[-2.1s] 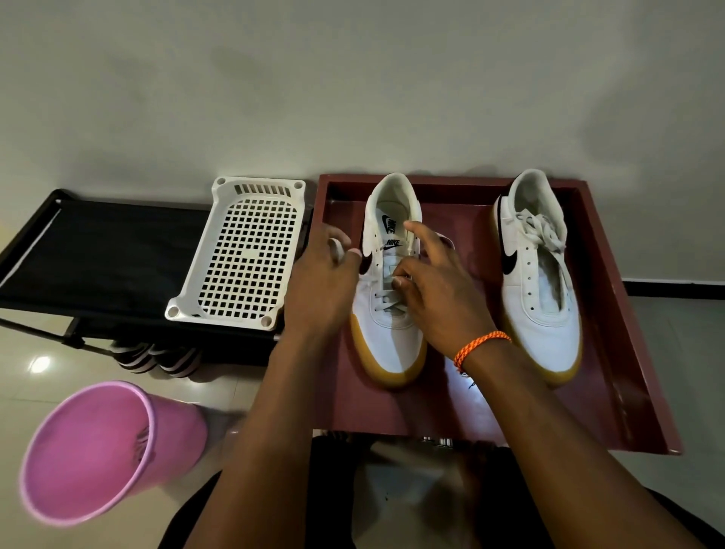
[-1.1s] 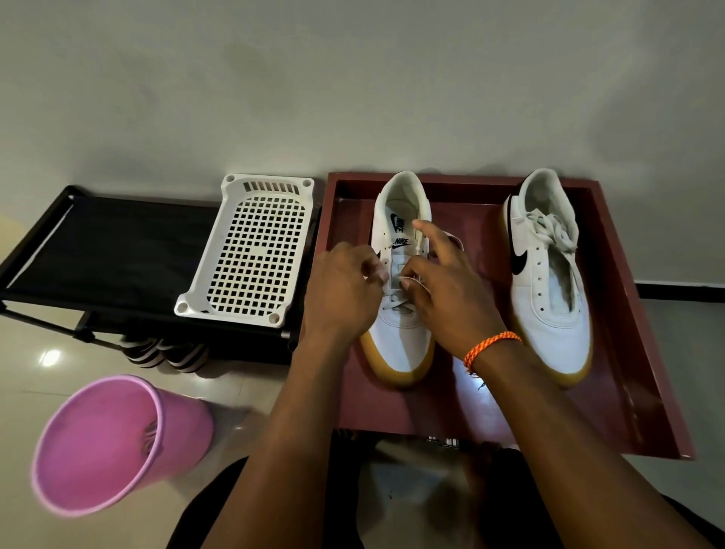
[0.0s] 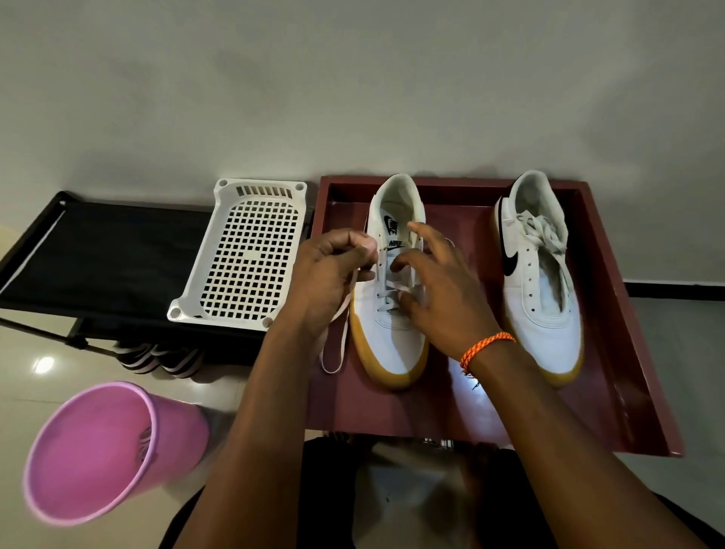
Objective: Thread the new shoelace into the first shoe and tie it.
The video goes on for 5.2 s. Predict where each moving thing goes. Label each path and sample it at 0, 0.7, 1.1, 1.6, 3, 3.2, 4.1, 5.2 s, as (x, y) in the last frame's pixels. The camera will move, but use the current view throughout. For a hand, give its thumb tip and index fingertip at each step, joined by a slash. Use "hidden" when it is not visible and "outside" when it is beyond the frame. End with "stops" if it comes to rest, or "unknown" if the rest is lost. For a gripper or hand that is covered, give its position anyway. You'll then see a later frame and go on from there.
white shoelace: (379, 290) (411, 253) (409, 240) (415, 283) (408, 281) (409, 279) (402, 280) (396, 279)
left hand: (371, 252)/(375, 258) (345, 210)/(380, 237) (362, 227)/(366, 221) (342, 233)/(358, 229) (396, 265)/(388, 265) (396, 267)/(391, 266) (407, 276)/(406, 275) (406, 285)/(395, 270)
right hand: (399, 294)/(394, 269) (461, 223)/(455, 220) (476, 208)/(457, 218) (440, 225)/(428, 230) (445, 272)/(413, 251) (441, 276)/(406, 246) (411, 274)/(410, 263) (414, 276)/(414, 283)

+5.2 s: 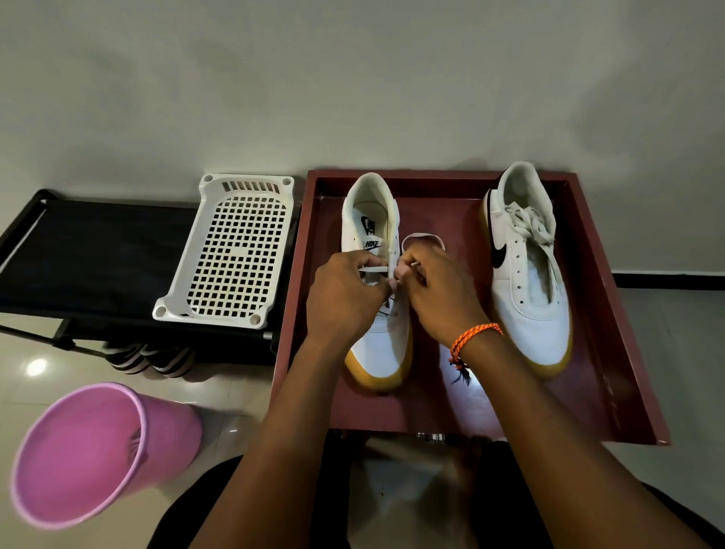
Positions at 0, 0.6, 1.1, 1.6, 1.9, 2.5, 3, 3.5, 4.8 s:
white shoelace: (385, 273) (398, 268) (404, 260) (389, 258) (398, 251) (420, 244) (407, 264) (381, 274) (377, 272)
left hand: (395, 278)/(384, 263) (393, 278)/(383, 264) (393, 279)/(383, 266) (393, 276)/(387, 258) (398, 277)/(390, 263) (398, 282)/(384, 261) (399, 289)/(403, 287) (380, 239)/(388, 240) (370, 228)/(379, 225)
right hand: (403, 270)/(403, 276) (417, 240)/(413, 254) (415, 234)/(413, 239) (403, 257)/(407, 270) (409, 252)/(403, 258) (445, 212)/(449, 227) (433, 255)/(420, 251) (392, 263)/(383, 261) (381, 261)/(371, 262)

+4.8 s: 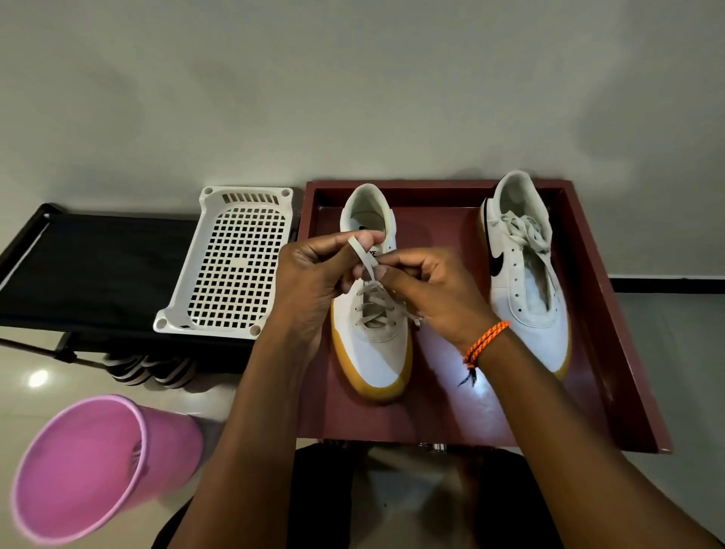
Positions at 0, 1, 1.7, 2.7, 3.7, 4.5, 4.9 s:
left hand: (366, 240)/(375, 236) (361, 245)/(372, 249) (352, 256)/(351, 263) (349, 274)/(350, 281) (339, 252)/(349, 261) (344, 248)/(354, 263) (306, 236)/(307, 239)
right hand: (378, 272)/(368, 273) (409, 261)/(394, 264) (368, 266)/(364, 259) (370, 282)/(365, 279) (387, 271)/(383, 278) stops

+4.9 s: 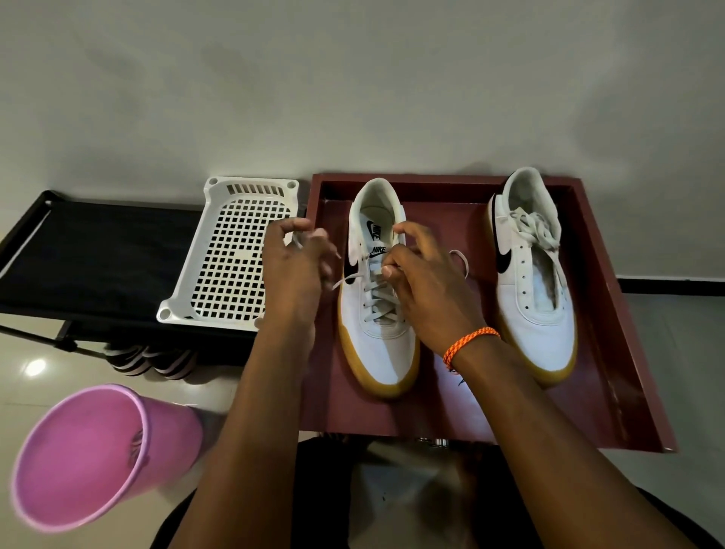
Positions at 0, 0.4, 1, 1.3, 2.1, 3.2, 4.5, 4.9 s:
white shoelace: (374, 288) (376, 286) (378, 288) (375, 289) (380, 288) (387, 264) (373, 278) (369, 278)
left hand: (315, 228)/(315, 230) (349, 245)/(357, 261) (359, 250)/(353, 271) (347, 246)/(353, 261) (347, 263)/(349, 242) (348, 226)/(372, 224) (344, 254)/(358, 256) (344, 255)/(356, 254)
right hand: (393, 266)/(391, 273) (387, 274)/(389, 269) (384, 283)/(386, 269) (383, 288)/(385, 275) (402, 283)/(406, 268) (485, 200)/(460, 214) (387, 256)/(385, 259) (387, 255)/(385, 262)

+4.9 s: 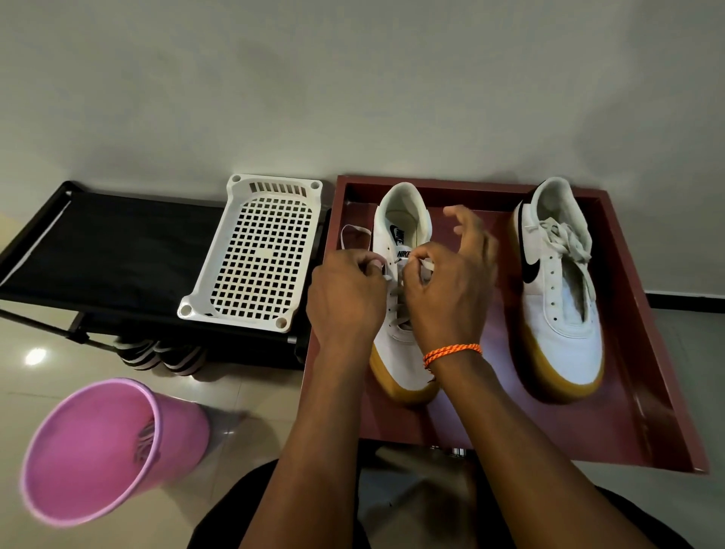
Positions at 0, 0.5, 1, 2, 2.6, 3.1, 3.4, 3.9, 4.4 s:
white shoelace: (397, 283) (394, 281) (394, 282) (403, 285) (401, 282) (397, 276) (387, 279) (397, 281) (380, 262)
left hand: (371, 259)/(383, 258) (374, 268)/(384, 256) (383, 263)/(385, 261) (383, 261)/(388, 270) (371, 237)/(371, 244) (364, 222)/(380, 234) (332, 226)/(341, 229) (373, 242)/(386, 251) (355, 236)/(362, 238)
right hand: (415, 260)/(414, 267) (403, 267)/(398, 270) (400, 273)/(394, 269) (411, 279)/(412, 275) (414, 279)/(414, 277) (413, 278)/(414, 275) (413, 278)/(414, 274) (414, 280)/(416, 274) (390, 296)/(382, 276)

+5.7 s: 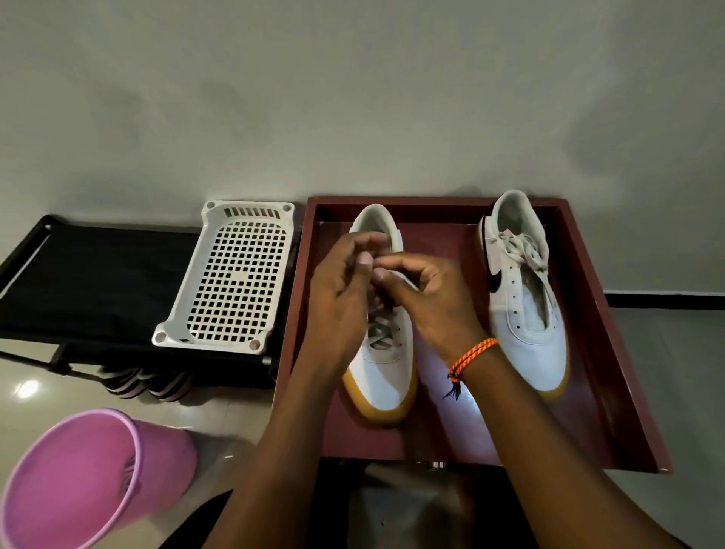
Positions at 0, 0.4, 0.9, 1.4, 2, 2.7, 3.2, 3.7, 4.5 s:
white shoelace: (381, 311) (382, 302) (384, 302) (387, 306) (390, 308) (387, 299) (392, 293) (396, 289) (384, 294)
left hand: (363, 256)/(385, 243) (381, 269)/(386, 271) (375, 269)/(372, 268) (382, 281)/(385, 278) (384, 285)/(388, 286) (395, 294)/(384, 282) stops
right hand: (380, 272)/(369, 264) (394, 269)/(391, 266) (414, 270)/(407, 270) (400, 290)/(399, 276) (401, 295)/(400, 277) (405, 277)/(399, 280) (437, 253)/(432, 264) (417, 268)/(416, 272) (407, 264)/(408, 288)

